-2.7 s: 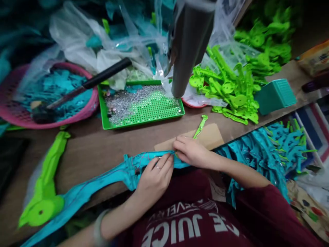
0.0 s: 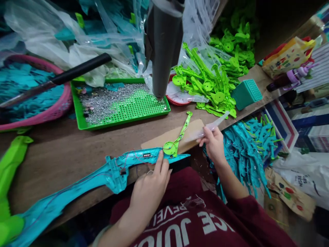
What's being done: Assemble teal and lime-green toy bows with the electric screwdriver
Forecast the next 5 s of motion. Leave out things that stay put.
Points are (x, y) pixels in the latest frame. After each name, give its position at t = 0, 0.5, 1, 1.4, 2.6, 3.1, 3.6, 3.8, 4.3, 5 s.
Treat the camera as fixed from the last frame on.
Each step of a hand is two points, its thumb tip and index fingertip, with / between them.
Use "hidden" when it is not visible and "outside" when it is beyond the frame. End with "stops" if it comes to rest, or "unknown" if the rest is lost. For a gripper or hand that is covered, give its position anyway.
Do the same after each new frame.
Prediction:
clear plastic limb insert: (212, 127) (184, 131) (184, 129) (183, 134) (181, 126) stops
lime-green limb cover with disc: hidden hidden hidden hidden (279, 61) (177, 121) (181, 146) (187, 144) (176, 129) (174, 133)
left hand: (166, 167)/(165, 161) (163, 167)/(165, 164) (154, 166)/(163, 163) (150, 171)/(167, 152) unknown
right hand: (202, 127)/(203, 129) (183, 132)/(185, 136) (182, 132)/(184, 135) (182, 129)/(183, 119) (266, 61)/(269, 59) (166, 152)/(167, 140) (161, 187)/(160, 164) (181, 173)/(174, 156) (166, 153)/(162, 141) (163, 159)/(161, 145)

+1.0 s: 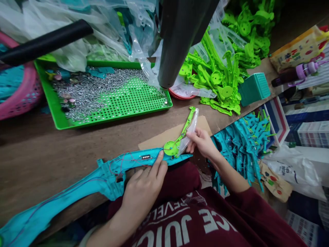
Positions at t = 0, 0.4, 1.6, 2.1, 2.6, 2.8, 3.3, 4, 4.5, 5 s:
clear plastic limb insert: (190, 132) (188, 136) (185, 126) (185, 126) (185, 126) (185, 126) (185, 126) (185, 126) (184, 141) (187, 139)
lime-green limb cover with disc: hidden hidden (300, 57) (183, 124) (186, 150) (194, 150) (179, 130) (177, 133) (178, 138) (181, 138)
left hand: (154, 170)/(163, 165) (150, 175)/(168, 154) unknown
right hand: (186, 133)/(187, 134) (184, 128)/(186, 117) (286, 56)/(289, 54) (172, 164)/(170, 143) (164, 197)/(162, 172) (185, 181)/(180, 166) (167, 156)/(163, 143) (164, 163)/(161, 146) (186, 112)/(188, 111) (190, 115)/(187, 115)

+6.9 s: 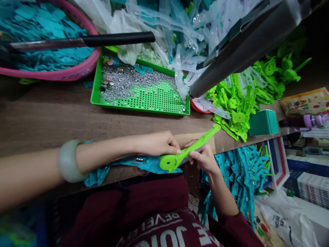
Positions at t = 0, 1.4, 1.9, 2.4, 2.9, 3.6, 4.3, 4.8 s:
teal toy bow body: (99, 170) (98, 170) (92, 171) (94, 159) stops
clear plastic limb insert: (193, 154) (196, 154) (190, 155) (187, 146) stops
lime-green limb cover with disc: (189, 149) (189, 146) (185, 149) (184, 144) stops
gray electric screwdriver: (242, 49) (242, 49) (242, 49) (246, 12) (250, 60) (187, 57) (254, 162) (211, 198)
left hand: (183, 154)/(176, 161) (173, 166)/(172, 151) (170, 164)/(171, 150) (165, 117)/(164, 115) unknown
right hand: (188, 153)/(184, 148) (170, 176)/(173, 168) (188, 164)/(190, 165) (194, 79)/(193, 54) (206, 75)/(217, 65) (156, 63)/(167, 53) (210, 154)/(224, 128) (173, 184)/(181, 165)

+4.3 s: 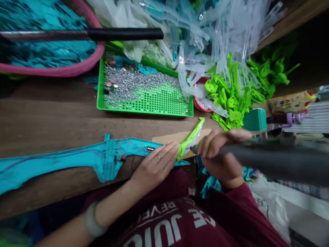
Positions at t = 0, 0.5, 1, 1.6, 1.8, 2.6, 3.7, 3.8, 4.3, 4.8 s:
gray electric screwdriver: (267, 159) (231, 187) (257, 102) (196, 47) (268, 78) hidden (196, 49) (245, 57) (248, 115) (270, 95)
left hand: (172, 161)/(183, 151) (174, 162)/(183, 151) (171, 159)/(178, 151) (173, 159)/(180, 149) (170, 163)/(180, 150) (170, 165)/(180, 152) (173, 162)/(182, 152) (172, 163)/(181, 153) (175, 163)/(182, 153) (183, 165)/(187, 153)
right hand: (226, 152)/(237, 130) (188, 178)/(195, 161) (197, 82)/(182, 79) (167, 57)/(175, 51) (216, 84)/(222, 72) unknown

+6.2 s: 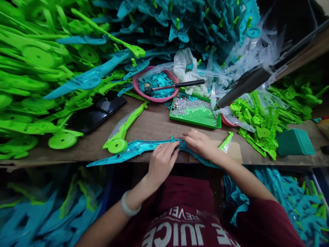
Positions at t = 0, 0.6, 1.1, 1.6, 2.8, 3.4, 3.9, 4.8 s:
left hand: (177, 149)/(180, 144) (175, 149)/(174, 147) (175, 148)/(177, 148) (178, 150)/(180, 148) (177, 149)/(182, 147) (176, 150)/(180, 149) (175, 150)/(181, 149) (180, 153)/(179, 151)
right hand: (184, 142)/(182, 144) (178, 142)/(179, 144) (179, 155)/(183, 149) (193, 146)/(189, 145) (196, 149)/(191, 148) (196, 148)/(192, 149) (192, 144)/(191, 147) (192, 147)/(190, 149)

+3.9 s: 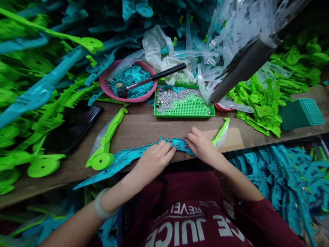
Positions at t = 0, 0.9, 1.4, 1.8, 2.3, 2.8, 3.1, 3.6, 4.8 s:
left hand: (168, 151)/(175, 148) (173, 152)/(174, 150) (175, 150)/(174, 151) (173, 152)/(176, 150) (172, 153)/(177, 149) (174, 152)/(176, 149) (178, 153)/(179, 147) (180, 150)/(180, 146) (181, 150)/(179, 148)
right hand: (186, 140)/(185, 143) (185, 144)/(184, 146) (183, 148)/(181, 148) (180, 140)/(183, 144) (180, 138)/(179, 142) (187, 144)/(185, 143) (196, 146)/(191, 143) (197, 149)/(196, 149) (198, 151)/(195, 148)

